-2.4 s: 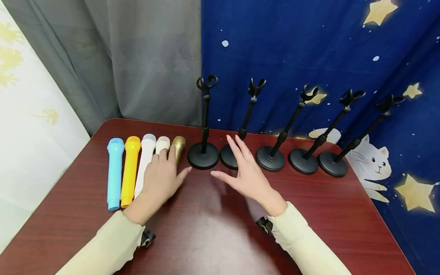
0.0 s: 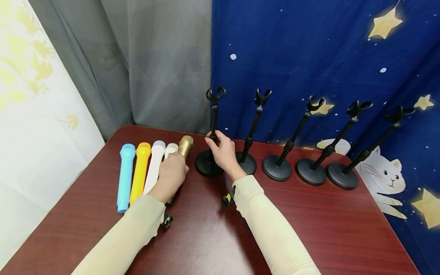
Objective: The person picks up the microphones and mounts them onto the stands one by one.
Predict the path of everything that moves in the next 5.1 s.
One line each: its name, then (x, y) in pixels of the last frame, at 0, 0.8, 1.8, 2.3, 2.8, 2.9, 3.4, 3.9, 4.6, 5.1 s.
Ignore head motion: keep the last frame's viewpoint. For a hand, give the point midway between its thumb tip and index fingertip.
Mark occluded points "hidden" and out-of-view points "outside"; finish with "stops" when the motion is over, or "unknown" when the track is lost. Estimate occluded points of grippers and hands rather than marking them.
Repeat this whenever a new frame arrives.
gold microphone: (181, 160) (188, 132) (189, 80) (211, 70) (217, 85) (216, 88) (215, 88) (213, 90) (219, 107) (218, 96)
black microphone stand: (213, 135) (215, 142) (216, 147) stops
left hand: (177, 164) (183, 135) (203, 84) (216, 77) (228, 95) (228, 98) (225, 94) (225, 99) (227, 101) (228, 104)
right hand: (202, 137) (203, 144) (205, 150) stops

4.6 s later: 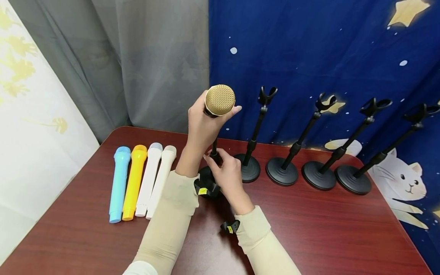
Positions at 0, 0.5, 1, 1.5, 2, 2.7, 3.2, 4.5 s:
gold microphone: (218, 106) (217, 94) (218, 94) (215, 125) stops
black microphone stand: (214, 153) (215, 152) (215, 152) (214, 153) (214, 152) (215, 152) (214, 152) (213, 162)
left hand: (227, 99) (228, 103) (219, 104) (203, 135) (213, 153) stops
right hand: (202, 155) (202, 155) (205, 157) (207, 171) (204, 180) stops

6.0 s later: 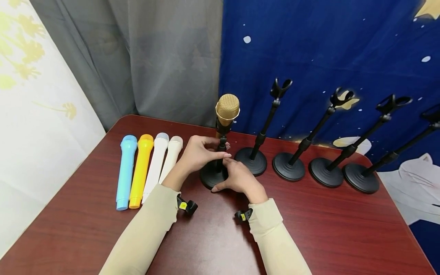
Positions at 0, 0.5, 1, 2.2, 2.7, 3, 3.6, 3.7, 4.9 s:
cream microphone: (168, 168) (168, 168) (168, 168) (168, 168) (168, 171) (169, 171) (174, 170) (174, 170) (170, 157)
left hand: (223, 149) (225, 145) (226, 146) (181, 150) (174, 158) (171, 160) (176, 161) (176, 161) (173, 148)
right hand: (211, 176) (209, 175) (210, 176) (227, 158) (263, 129) (257, 129) (252, 132) (252, 132) (253, 136)

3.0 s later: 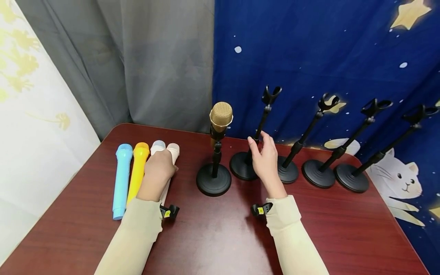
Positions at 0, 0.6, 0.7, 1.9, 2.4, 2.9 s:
cream microphone: (166, 176) (172, 176) (172, 176) (171, 161) (176, 159) (187, 156)
black microphone stand: (256, 139) (256, 139) (256, 139) (258, 142) (260, 146) (262, 153)
left hand: (168, 166) (173, 168) (172, 168) (169, 154) (178, 150) (194, 151)
right hand: (250, 134) (246, 136) (246, 137) (247, 141) (248, 145) (250, 152)

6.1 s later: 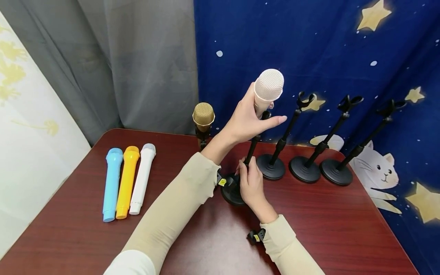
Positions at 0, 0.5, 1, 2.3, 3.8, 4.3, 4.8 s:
cream microphone: (265, 96) (268, 96) (266, 97) (264, 109) stops
left hand: (274, 101) (274, 95) (275, 106) (273, 111) (272, 115) (272, 113) (255, 109)

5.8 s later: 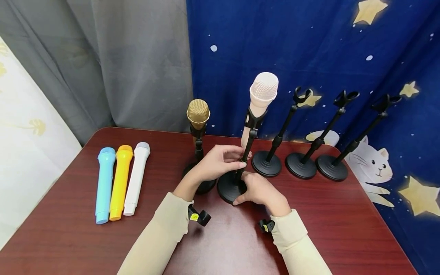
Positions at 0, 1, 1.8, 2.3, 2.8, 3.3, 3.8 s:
black microphone stand: (243, 159) (244, 159) (241, 167) stops

